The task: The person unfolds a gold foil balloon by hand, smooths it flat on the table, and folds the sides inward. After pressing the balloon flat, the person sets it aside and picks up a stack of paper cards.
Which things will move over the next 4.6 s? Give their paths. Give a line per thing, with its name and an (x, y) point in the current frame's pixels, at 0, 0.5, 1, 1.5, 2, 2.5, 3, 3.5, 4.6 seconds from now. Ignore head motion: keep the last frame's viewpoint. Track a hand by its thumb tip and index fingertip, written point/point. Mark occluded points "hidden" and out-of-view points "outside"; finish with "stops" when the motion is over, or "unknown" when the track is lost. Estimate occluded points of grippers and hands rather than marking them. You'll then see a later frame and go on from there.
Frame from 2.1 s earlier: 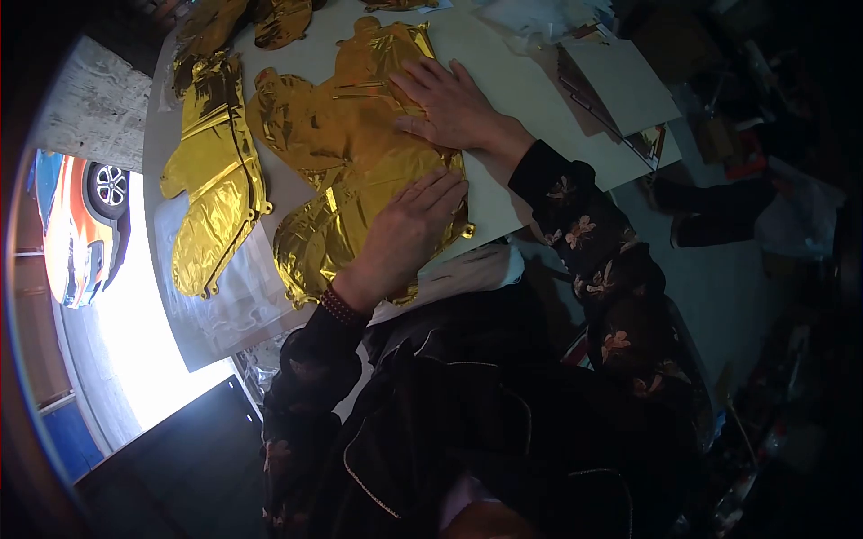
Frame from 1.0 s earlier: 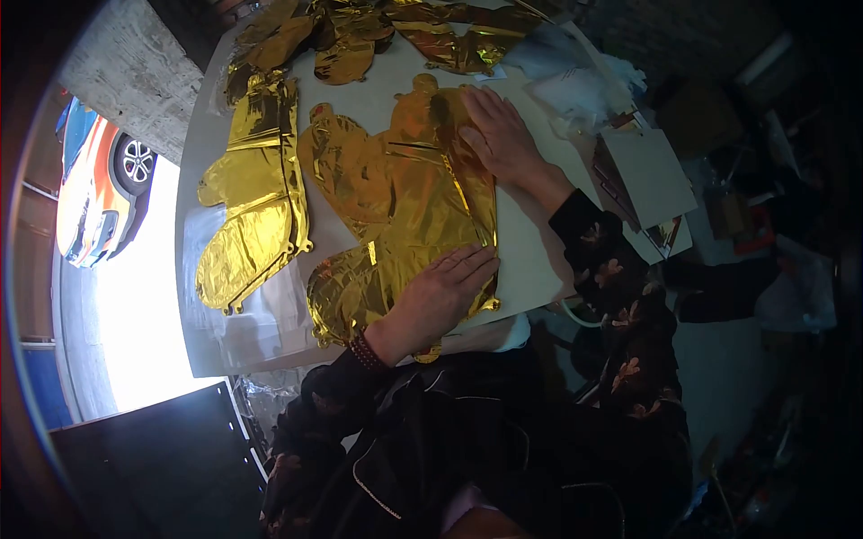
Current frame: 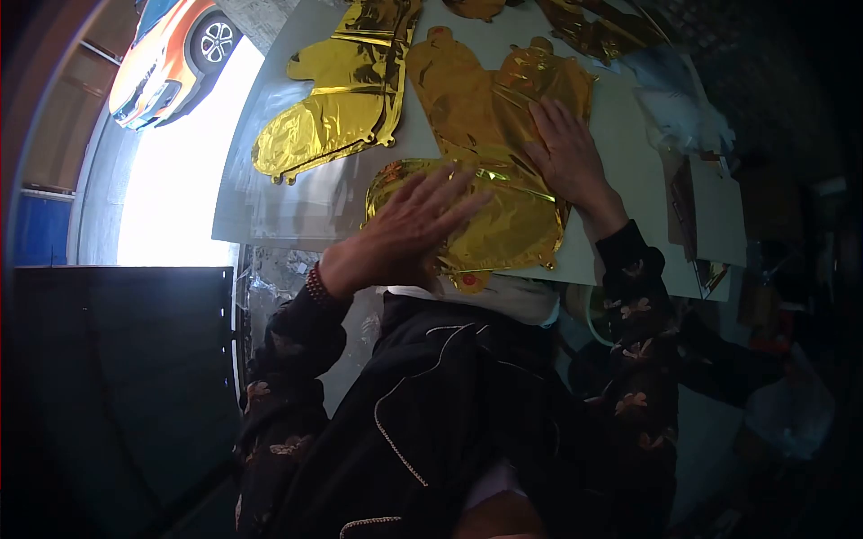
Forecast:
gold foil balloon: (485, 151) (488, 154) (485, 156) (488, 157) (496, 159) (498, 155) (500, 155) (500, 155) (506, 161)
left hand: (443, 281)/(489, 193) (410, 227)/(427, 150) (425, 266)/(438, 174) (389, 210)/(385, 132) (430, 247)/(458, 186) (494, 251)/(524, 206) (509, 251)/(536, 204) (511, 256)/(545, 221) (535, 250)/(562, 225)

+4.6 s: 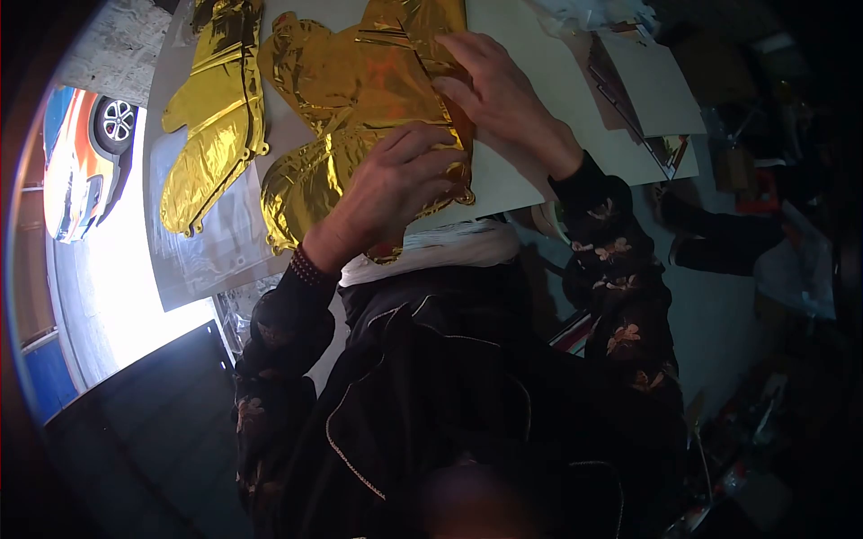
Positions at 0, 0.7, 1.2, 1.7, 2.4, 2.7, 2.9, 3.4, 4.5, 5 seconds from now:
left hand: (444, 194)/(462, 155) (422, 186)/(447, 158) (416, 184)/(447, 162) (430, 190)/(452, 167) (425, 191)/(451, 169) (429, 191)/(450, 168) (428, 193)/(451, 162) (423, 190)/(458, 154) (464, 228)/(476, 156) (466, 226)/(474, 154)
right hand: (437, 83)/(441, 42) (486, 213)/(477, 183) (470, 210)/(472, 164) (468, 202)/(471, 145) (464, 113)/(453, 74) (434, 66)/(426, 29) (418, 50)/(407, 15) (426, 47)/(419, 11) (439, 52)/(440, 10) outside

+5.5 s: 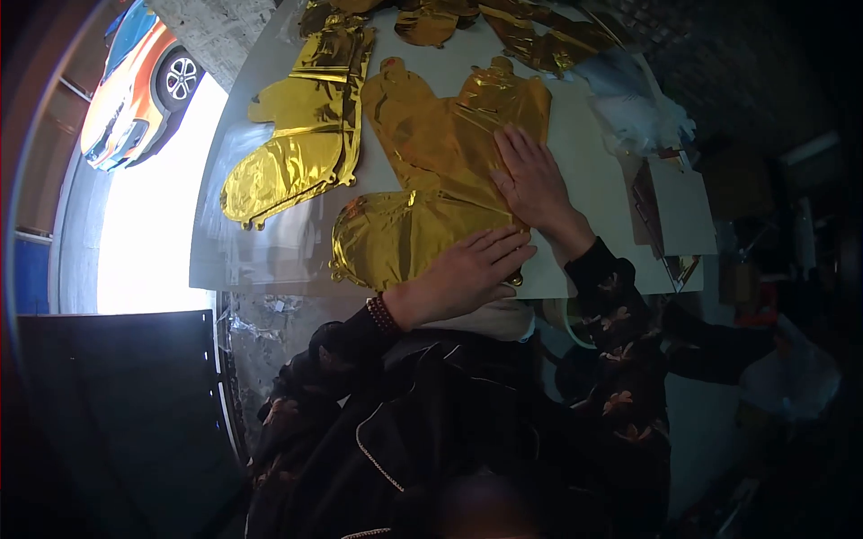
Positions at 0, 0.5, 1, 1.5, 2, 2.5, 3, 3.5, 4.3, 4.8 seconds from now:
left hand: (506, 293)/(527, 245) (362, 245)/(330, 210) (358, 241)/(340, 235) (362, 249)/(334, 226) (358, 248)/(339, 242) (354, 229)/(343, 213) (481, 284)/(497, 212) (446, 260)/(453, 216) (456, 244)/(457, 198) (449, 236)/(450, 193)

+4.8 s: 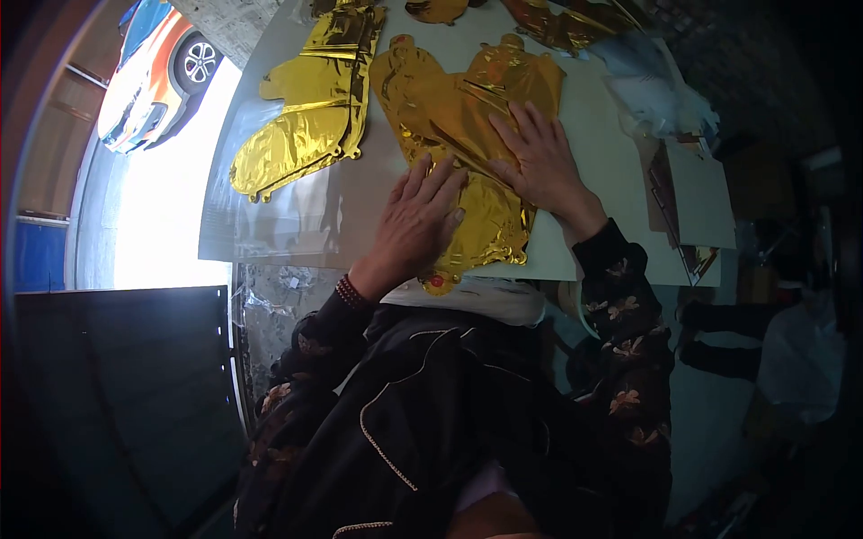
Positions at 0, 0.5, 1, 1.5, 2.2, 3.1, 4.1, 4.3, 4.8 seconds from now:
left hand: (453, 210)/(455, 166) (385, 107)/(387, 105) (461, 191)/(463, 147) (452, 159)/(448, 158) (411, 236)/(425, 155) (392, 82)/(372, 82) (419, 71)/(421, 63) (428, 115)/(433, 78) (452, 78)/(452, 58)

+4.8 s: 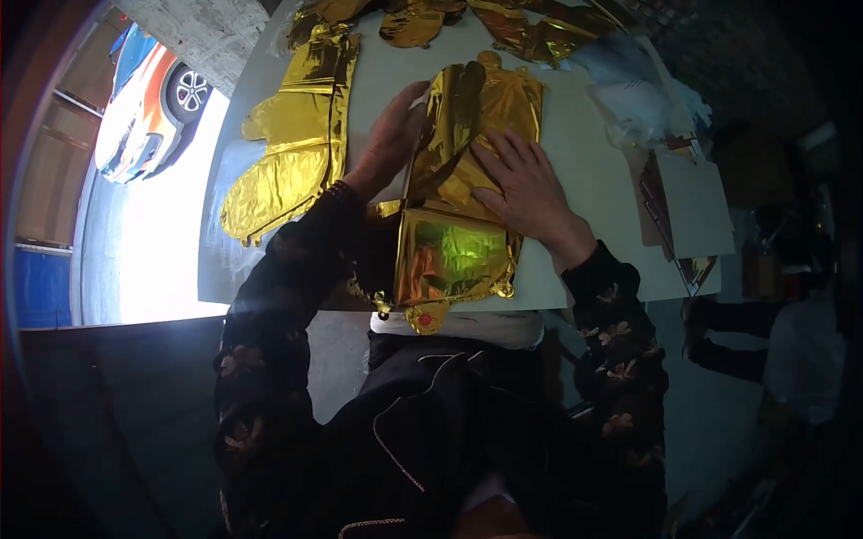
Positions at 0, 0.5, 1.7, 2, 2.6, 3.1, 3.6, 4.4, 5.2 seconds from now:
gold foil balloon: (461, 191) (451, 197) (447, 201) (446, 201) (459, 199) (459, 197) (463, 192) (469, 191) (466, 198)
left hand: (427, 109)/(426, 87) (367, 214)/(360, 192) (388, 228)/(395, 189) (387, 230)/(396, 195) (401, 256)/(407, 224) (423, 319)/(431, 262) (459, 284)/(469, 231) (502, 304)/(480, 233) (467, 276)/(464, 225)
right hand: (475, 192)/(478, 144) (474, 198)/(479, 142) (464, 269)/(466, 203) (450, 295)/(438, 230) (454, 281)/(436, 234) (452, 282)/(438, 234) (451, 291)/(446, 240) (524, 257)/(517, 214) (487, 266)/(482, 211)

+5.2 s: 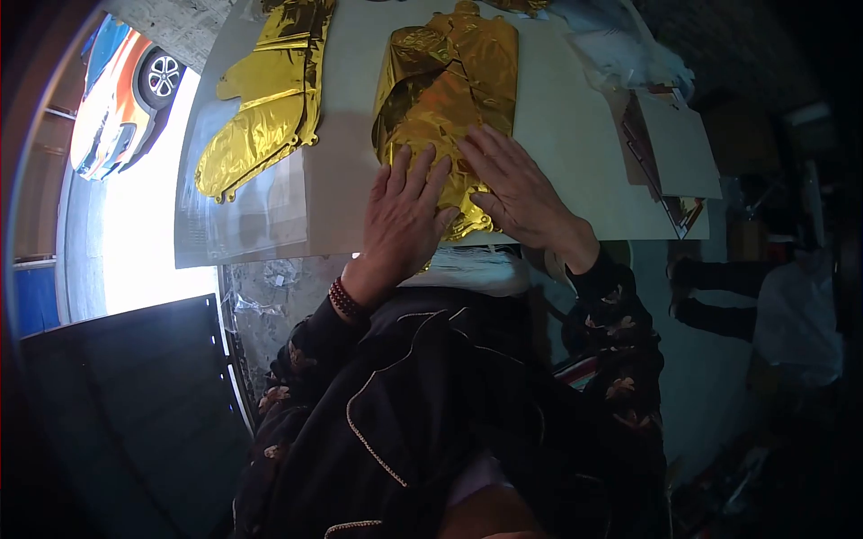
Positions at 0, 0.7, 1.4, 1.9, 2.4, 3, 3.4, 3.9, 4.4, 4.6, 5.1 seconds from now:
left hand: (449, 211)/(444, 157) (413, 173)/(389, 125) (415, 107)/(408, 66) (437, 90)/(432, 55) (437, 94)/(437, 58) (445, 89)/(440, 54) (441, 80)/(436, 44) (410, 75)/(404, 46) (412, 72)/(409, 42) (420, 71)/(415, 42) (423, 71)/(418, 43)
right hand: (469, 197)/(461, 141) (459, 214)/(451, 155) (459, 215)/(451, 157) (457, 215)/(450, 158) (502, 118)/(510, 77) (483, 129)/(492, 81) (493, 95)/(506, 56) (490, 84)/(499, 49) (484, 88)/(492, 52) stops

